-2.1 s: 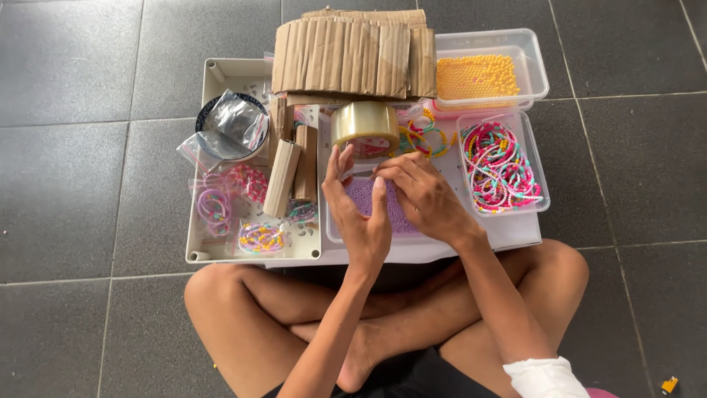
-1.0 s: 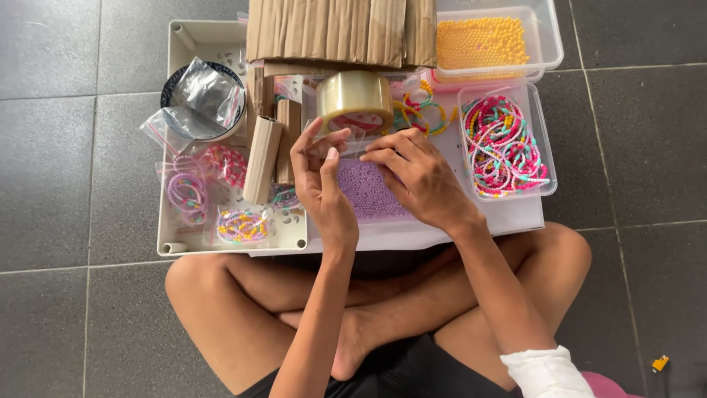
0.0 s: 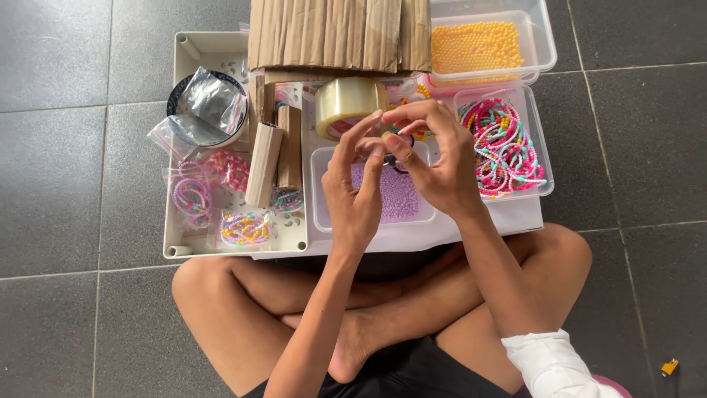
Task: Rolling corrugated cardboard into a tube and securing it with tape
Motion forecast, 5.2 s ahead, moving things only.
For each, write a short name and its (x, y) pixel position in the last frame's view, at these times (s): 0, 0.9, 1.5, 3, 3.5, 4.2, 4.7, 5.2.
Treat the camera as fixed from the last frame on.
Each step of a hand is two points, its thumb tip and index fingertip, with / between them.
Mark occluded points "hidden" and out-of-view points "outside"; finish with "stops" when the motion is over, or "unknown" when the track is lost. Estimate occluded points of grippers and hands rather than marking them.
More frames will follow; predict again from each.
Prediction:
corrugated cardboard sheet: (325, 31) (325, 31) (325, 31) (325, 31) (325, 31) (325, 31) (315, 25) (342, 83)
left hand: (380, 146)/(379, 115) (372, 162)/(366, 100) (365, 155)/(372, 147) (374, 162)/(380, 158) (372, 163)/(380, 159) (373, 169)/(378, 162) (371, 168)/(376, 161) (371, 165)/(364, 146)
right hand: (386, 137)/(387, 119) (377, 133)/(390, 108) (417, 96)/(435, 74) (397, 117)/(403, 75) (399, 121)/(401, 77) (384, 73)/(376, 30) (368, 66)/(356, 43) (456, 75)/(436, 55)

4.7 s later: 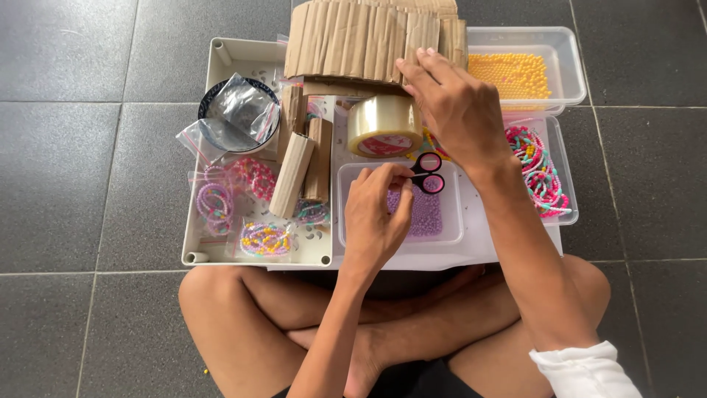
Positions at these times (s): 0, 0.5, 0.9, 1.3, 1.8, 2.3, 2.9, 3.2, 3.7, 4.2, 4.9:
small black and pink scissors: (422, 175) (509, 181) stops
corrugated cardboard sheet: (362, 42) (403, 101) (416, 143) (415, 157) (403, 189) (395, 192) (387, 183) (390, 193) stops
left hand: (406, 186)/(411, 180) (406, 183)/(400, 164) (381, 198)/(372, 151) (368, 171)/(360, 145) (338, 195)/(323, 160) (362, 203)/(352, 177) (360, 197)/(322, 159) (319, 173)/(297, 141) (311, 175)/(300, 141) (309, 177)/(287, 146) (231, 213)/(221, 164)
right hand: (409, 86)/(401, 63) (524, 103)/(502, 83) (488, 171)/(493, 148) (490, 171)/(507, 158) (455, 171)/(472, 143) (449, 175)/(468, 137) (368, 217)/(370, 186) (376, 215)/(375, 198) (379, 213)/(376, 197) (360, 203)/(360, 188) (261, 192)/(236, 174)

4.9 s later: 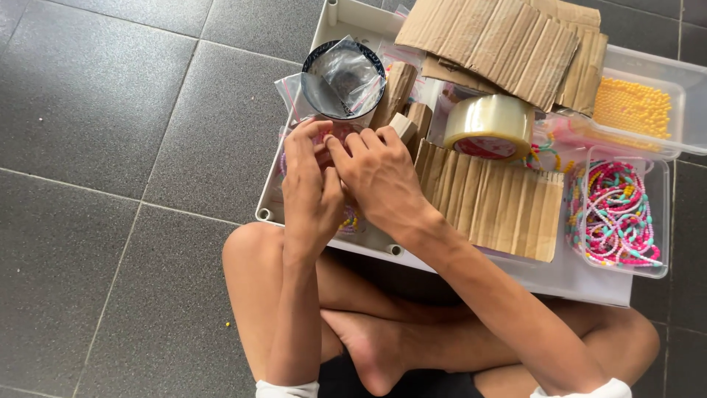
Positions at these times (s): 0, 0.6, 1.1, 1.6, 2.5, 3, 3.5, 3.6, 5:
small black and pink scissors: hidden hidden hidden hidden hidden outside outside outside (601, 193)
corrugated cardboard sheet: (486, 202) (486, 202) (486, 202) (475, 198) (471, 200) (475, 202) (476, 204) (473, 202) (469, 210)
small bag of pink bead bracelets: (334, 139) (442, 125) (518, 191) (532, 215) (510, 214) (512, 223) (516, 220) (514, 222) (517, 233)
left hand: (325, 183)/(332, 131) (375, 169)/(388, 168) (530, 225)/(549, 199) (564, 243)/(551, 224) (536, 233)/(534, 180) (527, 238)/(546, 188) (560, 267)/(539, 187) (556, 262)/(534, 185) (546, 238)/(536, 189)
right hand: (350, 168)/(333, 144) (456, 144)/(470, 112) (568, 193)/(592, 185) (565, 198)/(590, 164) (553, 247)/(573, 183) (547, 237)/(593, 187) (594, 219)/(594, 203) (596, 230)/(597, 210) (550, 204)/(542, 183)

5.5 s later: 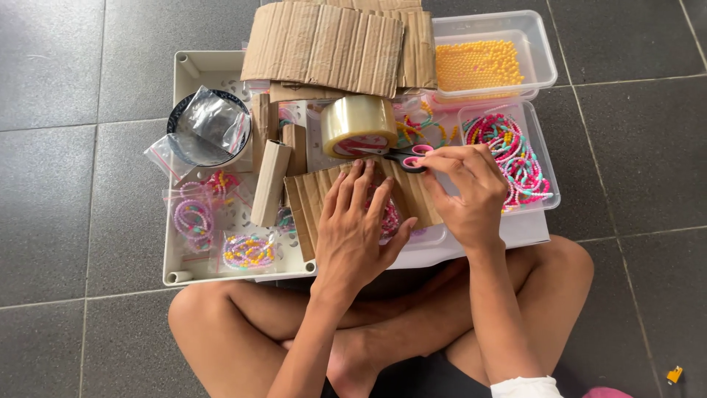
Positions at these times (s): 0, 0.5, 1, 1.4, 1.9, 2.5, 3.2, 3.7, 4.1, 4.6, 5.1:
small black and pink scissors: (401, 156) (407, 146) (395, 144) (389, 147) (389, 147) (389, 147) (389, 147) (389, 147) (389, 147) hidden hidden
corrugated cardboard sheet: (362, 206) (362, 202) (360, 203) (361, 204) (359, 203) (363, 201) (350, 208) (349, 214) (354, 211) (349, 212) (346, 213)
small bag of pink bead bracelets: (387, 217) (389, 216) (390, 216) (391, 218) (383, 211) (392, 201) (396, 196) (392, 191) (397, 190) (389, 190) (388, 192)
left hand: (414, 218)/(390, 181) (415, 217)/(391, 180) (413, 217)/(390, 180) (413, 218)/(389, 179) (403, 226)/(384, 170) (404, 218)/(387, 173) (407, 215)/(384, 173) (403, 215)/(385, 170) (403, 215)/(397, 172) (397, 215)/(393, 174) (401, 209)/(390, 175)
right hand: (424, 159)/(418, 160) (422, 146)/(430, 145) (408, 156)/(411, 140) (397, 173)/(400, 144) (407, 178)/(425, 151) (408, 185)/(423, 157) (409, 180)/(411, 153) (408, 184)/(407, 158) (414, 186)/(415, 153) (404, 182)/(415, 163) (418, 185)/(409, 169)

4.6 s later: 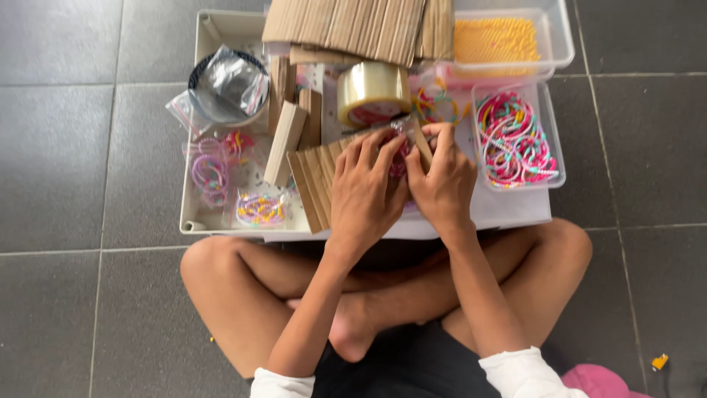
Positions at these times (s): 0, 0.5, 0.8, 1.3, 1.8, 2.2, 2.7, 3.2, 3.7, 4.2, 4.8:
small bag of pink bead bracelets: (399, 153) (398, 153) (404, 151) (397, 146) (391, 144) (395, 151) (394, 152) (401, 163) (403, 162) (403, 166) (396, 170)
left hand: (404, 178)/(404, 137) (409, 172)/(401, 138) (415, 180)/(407, 134) (406, 168)/(398, 127) (401, 183)/(395, 121) (411, 169)/(402, 138) (406, 165)/(402, 138) (388, 181)/(408, 140) (403, 163)/(408, 131) (404, 166)/(410, 135) (410, 170)/(410, 142)
right hand: (413, 149)/(426, 131) (427, 150)/(420, 135) (419, 148)/(425, 134) (403, 151)/(420, 121) (392, 153)/(417, 119) (435, 142)/(424, 129) (437, 140)/(422, 137) (430, 142)/(423, 126) (430, 143)/(423, 127) (422, 147)/(421, 129) (408, 156)/(412, 132)

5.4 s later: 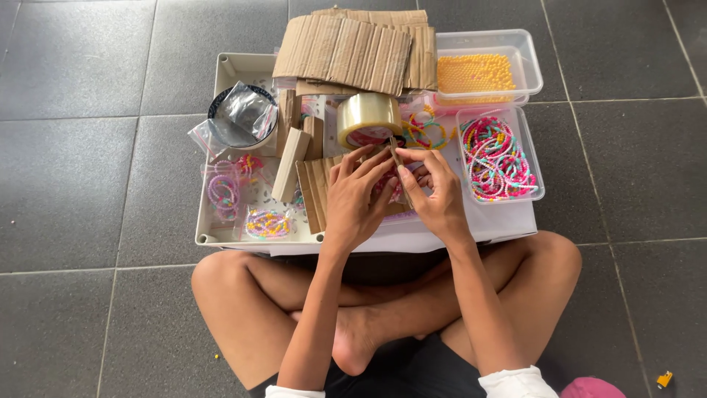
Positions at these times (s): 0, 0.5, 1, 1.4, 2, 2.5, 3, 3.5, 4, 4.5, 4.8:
left hand: (395, 181)/(399, 160) (394, 183)/(397, 162) (390, 186)/(382, 155) (390, 187)/(391, 164) (377, 193)/(377, 156) (383, 184)/(381, 147) (378, 179)/(371, 147) (379, 186)/(374, 148) (371, 173)/(368, 151) (380, 172)/(378, 158) (382, 171)/(381, 160)
right hand: (402, 169)/(399, 150) (403, 168)/(401, 151) (401, 169)/(404, 155) (398, 169)/(404, 156) (387, 178)/(398, 162) (386, 177)/(395, 162) (395, 170)/(394, 163) (389, 175)/(392, 161) (383, 178)/(397, 157) stops

